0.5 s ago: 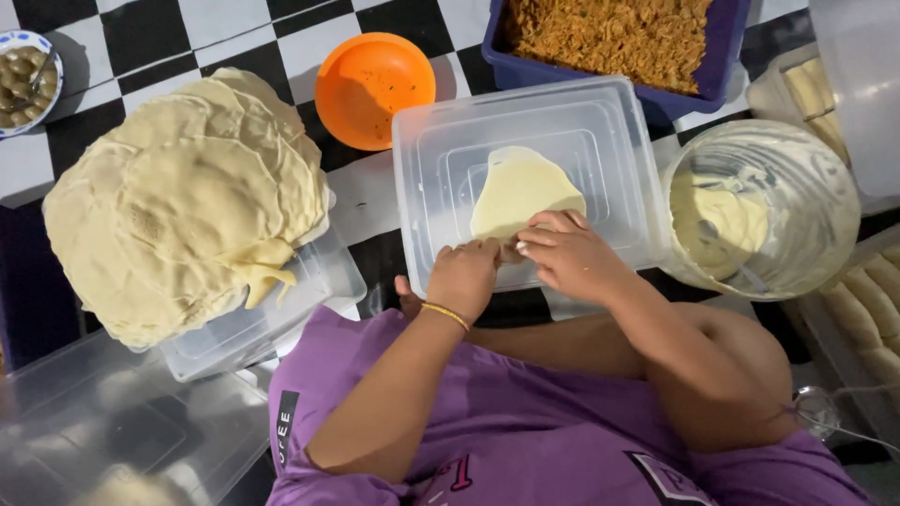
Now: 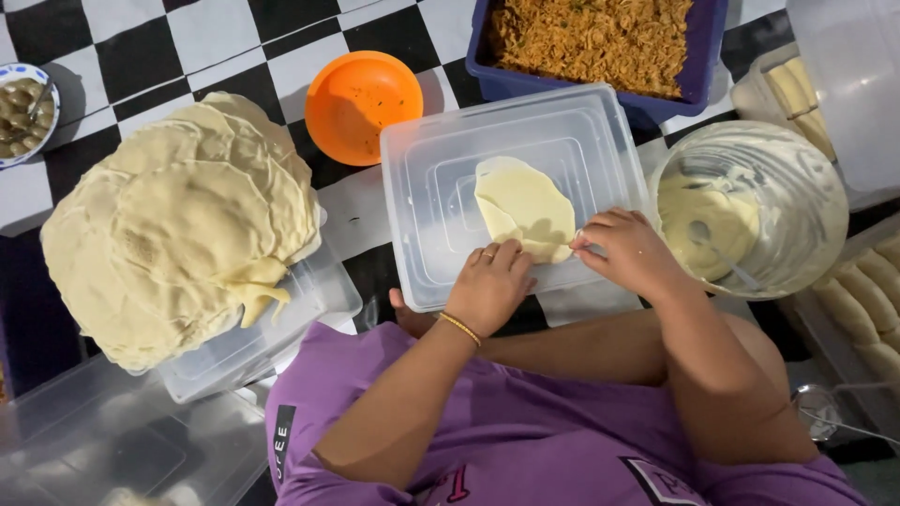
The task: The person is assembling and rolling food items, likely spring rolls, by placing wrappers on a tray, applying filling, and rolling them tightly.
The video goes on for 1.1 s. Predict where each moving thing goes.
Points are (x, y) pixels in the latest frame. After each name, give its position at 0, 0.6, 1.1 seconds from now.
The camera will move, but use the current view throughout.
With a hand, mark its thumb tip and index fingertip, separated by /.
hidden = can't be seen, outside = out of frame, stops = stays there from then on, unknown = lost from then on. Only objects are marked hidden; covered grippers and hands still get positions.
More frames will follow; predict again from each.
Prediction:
left hand: (531, 278)/(527, 259) (554, 272)/(539, 233) (503, 253)/(501, 242)
right hand: (582, 254)/(583, 247) (563, 228)/(569, 225) (539, 238)/(539, 232)

